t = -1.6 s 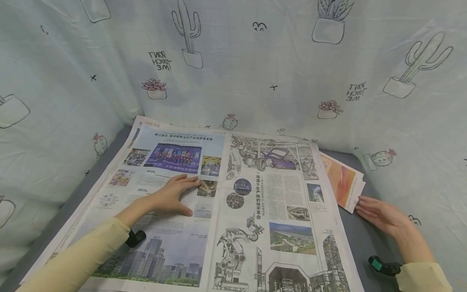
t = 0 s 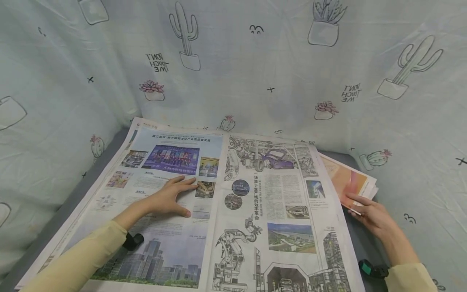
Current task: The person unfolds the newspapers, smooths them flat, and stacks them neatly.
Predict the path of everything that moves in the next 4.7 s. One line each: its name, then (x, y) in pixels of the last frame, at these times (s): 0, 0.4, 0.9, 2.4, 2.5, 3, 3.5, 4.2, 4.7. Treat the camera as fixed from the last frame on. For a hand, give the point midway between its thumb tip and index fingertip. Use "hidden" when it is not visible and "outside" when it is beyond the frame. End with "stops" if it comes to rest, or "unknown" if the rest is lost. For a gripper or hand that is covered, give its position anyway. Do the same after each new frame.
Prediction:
newspaper with orange back page and red masthead: (349, 182) (363, 181) (358, 181) (254, 193) (254, 192) (256, 192) (248, 194) stops
right hand: (348, 202) (364, 201) (362, 202) (232, 225) (233, 224) (238, 224) (280, 215) (275, 220) (277, 221)

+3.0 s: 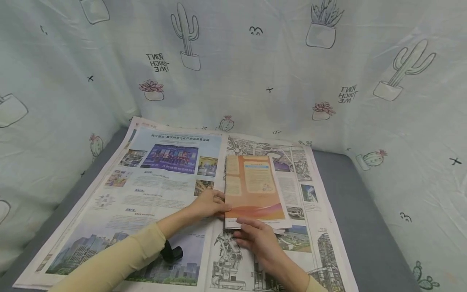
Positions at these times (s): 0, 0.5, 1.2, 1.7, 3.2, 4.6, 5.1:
newspaper with orange back page and red masthead: (255, 191) (247, 193) (248, 194) (249, 194) (247, 198) (251, 203) (259, 201)
left hand: (227, 205) (220, 207) (221, 204) (253, 208) (265, 219) (252, 214) (231, 200)
right hand: (237, 223) (279, 214) (274, 218) (275, 219) (270, 219) (269, 229) (282, 220)

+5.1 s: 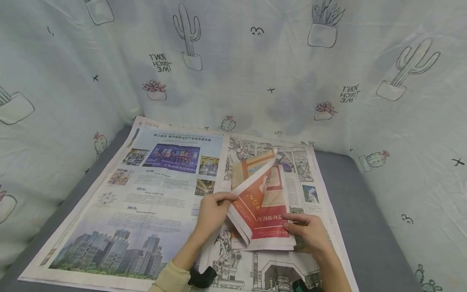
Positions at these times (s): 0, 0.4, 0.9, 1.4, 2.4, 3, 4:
newspaper with orange back page and red masthead: (259, 201) (243, 194) stops
left hand: (231, 200) (182, 191) (181, 205) (179, 206) (182, 213) (181, 210) (177, 202)
right hand: (282, 221) (288, 218) (292, 218) (292, 220) (292, 220) (292, 218) (298, 214)

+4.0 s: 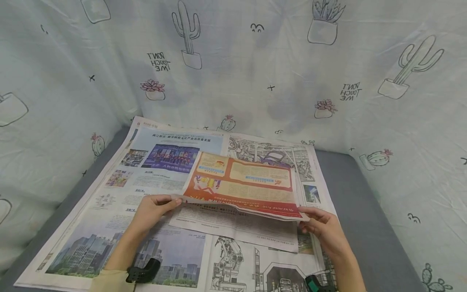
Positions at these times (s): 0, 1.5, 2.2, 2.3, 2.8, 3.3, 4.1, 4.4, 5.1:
newspaper with orange back page and red masthead: (243, 195) (243, 195) (240, 189) (239, 186) (240, 180) (245, 173) (244, 181) (244, 186) (242, 194)
left hand: (177, 203) (180, 190) (181, 146) (183, 148) (191, 151) (192, 137) (196, 166) (195, 168) (193, 172)
right hand: (300, 215) (305, 203) (306, 158) (304, 154) (308, 137) (303, 135) (284, 176) (286, 184) (290, 191)

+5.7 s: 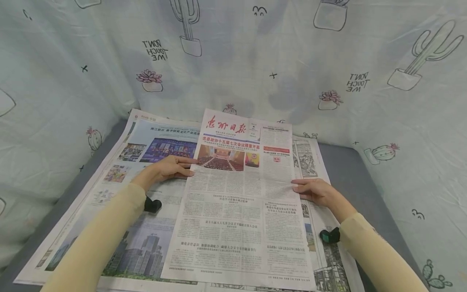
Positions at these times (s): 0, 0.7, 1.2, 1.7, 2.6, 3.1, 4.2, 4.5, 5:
newspaper with orange back page and red masthead: (243, 190) (241, 192) (242, 193) (240, 193) (240, 193) (243, 195) (244, 195) (245, 196) (250, 197)
left hand: (192, 168) (208, 170) (295, 204) (297, 209) (296, 212) (296, 207) (292, 211) (290, 211) (287, 207)
right hand: (292, 186) (300, 194) (300, 202) (295, 206) (296, 209) (300, 212) (297, 208) (299, 206) (305, 205)

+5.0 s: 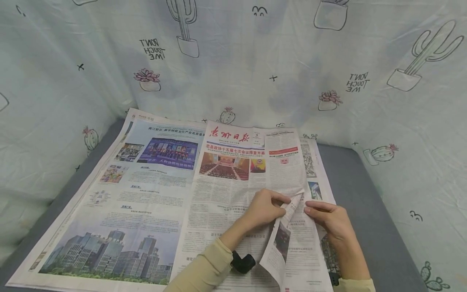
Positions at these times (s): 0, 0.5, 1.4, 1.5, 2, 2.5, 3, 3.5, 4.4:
newspaper with orange back page and red masthead: (249, 199) (257, 200) (275, 203) (276, 203) (265, 199) (229, 198) (221, 198) (217, 199) (217, 199)
left hand: (285, 209) (283, 198) (267, 180) (264, 177) (197, 153) (128, 165) (93, 186) (86, 196) (88, 197)
right hand: (304, 207) (311, 207) (325, 211) (326, 212) (331, 212) (334, 213) (336, 217) (334, 221) (333, 222)

